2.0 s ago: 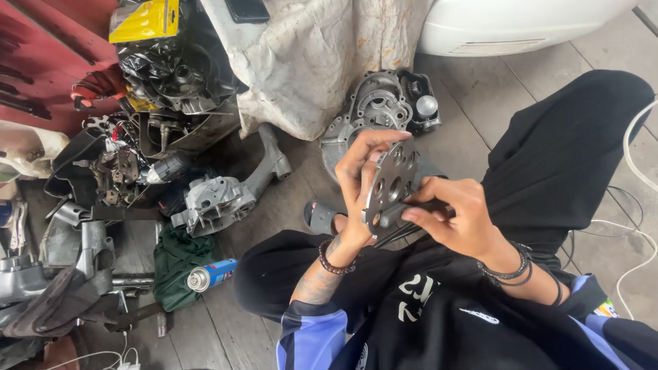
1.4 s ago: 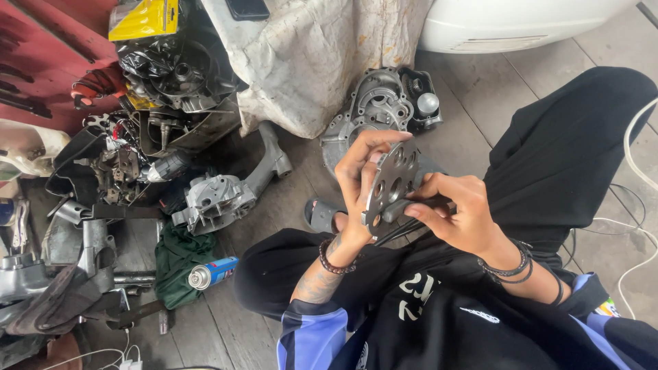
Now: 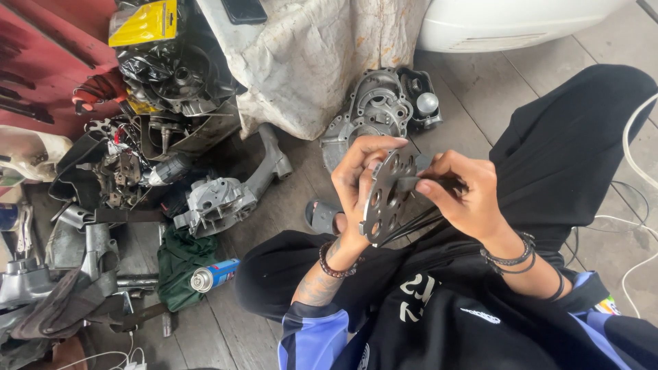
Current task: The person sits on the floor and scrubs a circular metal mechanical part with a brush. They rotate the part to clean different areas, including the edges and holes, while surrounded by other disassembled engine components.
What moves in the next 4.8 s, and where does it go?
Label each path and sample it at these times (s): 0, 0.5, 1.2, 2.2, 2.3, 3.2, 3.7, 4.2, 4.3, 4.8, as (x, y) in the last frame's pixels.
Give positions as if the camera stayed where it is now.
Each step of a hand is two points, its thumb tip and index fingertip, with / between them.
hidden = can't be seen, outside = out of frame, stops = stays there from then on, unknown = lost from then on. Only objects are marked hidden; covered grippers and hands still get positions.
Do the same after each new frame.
long dark scrubbing tool: (432, 182) (441, 166) (444, 157) (444, 158) (444, 157) (444, 163) (444, 159) stops
left hand: (375, 153)/(404, 136) (379, 157)/(405, 142) (381, 158)/(405, 144) stops
right hand: (416, 175)/(426, 184) (423, 161)/(434, 170) (429, 149)/(439, 161) (429, 150)/(437, 161) (431, 148)/(439, 161) (426, 154)/(435, 164) (430, 150)/(436, 162) (429, 148)/(437, 160) (428, 152)/(437, 163) (431, 147)/(439, 159)

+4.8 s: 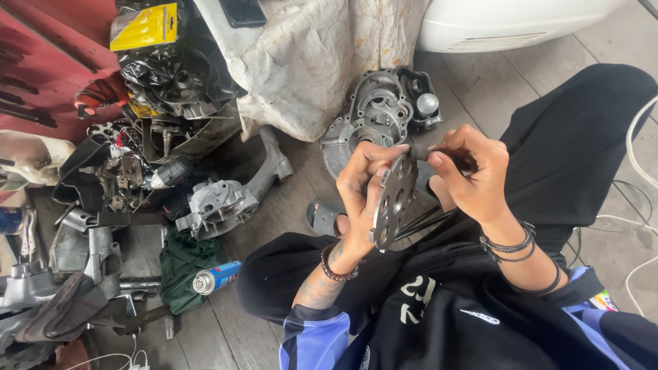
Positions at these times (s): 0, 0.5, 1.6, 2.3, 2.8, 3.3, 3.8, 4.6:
long dark scrubbing tool: (444, 156) (444, 160) (444, 164) (444, 161) (439, 172) (432, 185) (435, 181) (435, 180)
right hand: (430, 148)/(438, 160) (429, 151)/(437, 163) (425, 155)/(437, 166) (425, 153)/(434, 162) (422, 162)/(426, 169) (415, 180)/(420, 183) (419, 176)/(424, 179) (415, 180)/(424, 183)

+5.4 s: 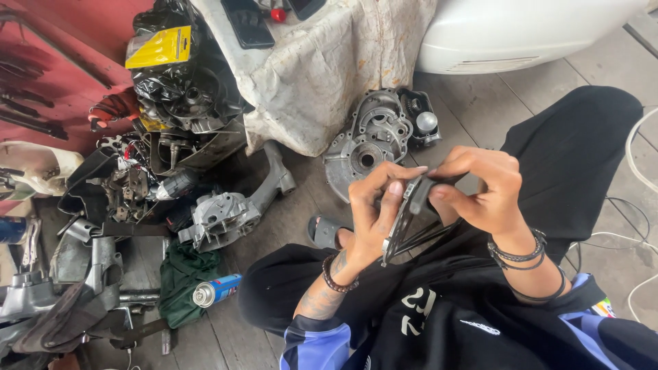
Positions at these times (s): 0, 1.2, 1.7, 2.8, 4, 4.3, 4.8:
right hand: (425, 184)/(431, 179) (416, 188)/(423, 183) (418, 179)/(424, 172) (417, 190)/(425, 183) (414, 187)/(425, 182) (412, 188)/(423, 182) (423, 194)/(432, 179)

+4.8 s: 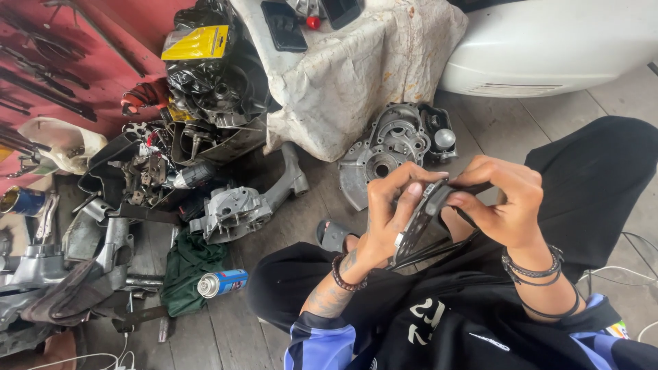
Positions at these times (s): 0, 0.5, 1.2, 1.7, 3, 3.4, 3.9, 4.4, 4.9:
left hand: (417, 181)/(445, 180) (415, 184)/(445, 183) (414, 182)/(444, 176) (413, 181)/(442, 180) (413, 181)/(441, 179) (411, 180)/(438, 177) (404, 177)/(437, 174) (407, 179)/(440, 175) (411, 180)/(441, 179)

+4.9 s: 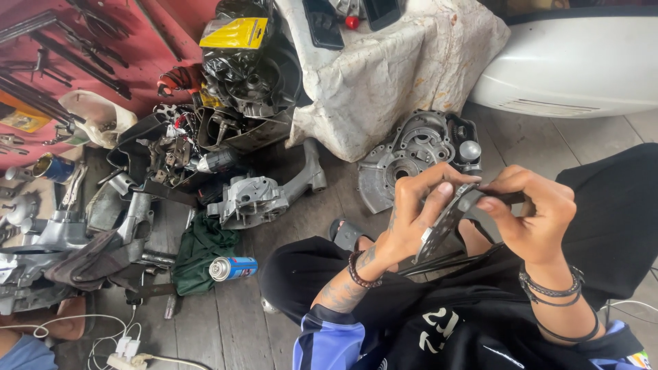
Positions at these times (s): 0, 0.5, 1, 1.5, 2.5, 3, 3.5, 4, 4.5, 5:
round perforated metal plate: (444, 223) (439, 219) (458, 183) (456, 126) (414, 132) (411, 136) (421, 142) stops
long dark scrubbing tool: (498, 197) (491, 199) (513, 140) (506, 63) (454, 66) (451, 81) (461, 94) (464, 98) (470, 99) (469, 112)
left hand: (447, 182)/(476, 185) (435, 175)/(469, 176) (480, 184)/(470, 130) (465, 85)/(448, 114) (412, 103)/(403, 122) (404, 98)/(412, 127) (419, 103)/(421, 129) (418, 100)/(429, 123) (414, 102)/(432, 118) (418, 100)/(434, 119)
right hand: (480, 204)/(492, 194) (472, 206)/(487, 197) (498, 145)/(507, 132) (470, 90)/(489, 66) (431, 97)/(446, 69) (435, 113)/(445, 86) (441, 122)/(452, 96) (440, 127)/(454, 101) (446, 119)/(456, 99) (442, 137)/(454, 118)

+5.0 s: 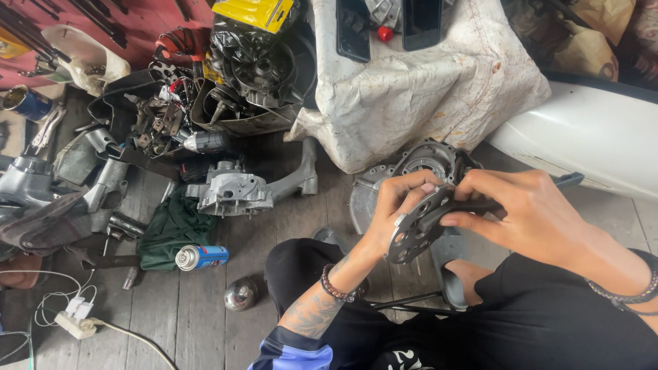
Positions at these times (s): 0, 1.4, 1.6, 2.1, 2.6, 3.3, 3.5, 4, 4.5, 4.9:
round perforated metal plate: (419, 225) (415, 224) (417, 223) (411, 225) (397, 238) (365, 261) (367, 253) stops
long dark scrubbing tool: (483, 206) (482, 197) (488, 183) (473, 188) (463, 183) (420, 224) (437, 214) (431, 193) (418, 206) (423, 201)
left hand: (432, 182)/(444, 204) (424, 178)/(445, 196) (421, 176)/(438, 197) (414, 176)/(433, 194) (393, 191)/(409, 208) (352, 220)/(382, 215) (358, 209)/(385, 210) (364, 210)/(374, 223) (364, 212)/(381, 218) (362, 212)/(380, 215)
right hand: (447, 223)/(465, 205) (444, 213)/(461, 197) (452, 196)/(466, 177) (437, 202)/(450, 182) (423, 205)/(444, 181) (392, 233)/(416, 213) (397, 227)/(418, 207) (393, 223)/(411, 190) (384, 243)/(396, 206) (391, 233)/(404, 199)

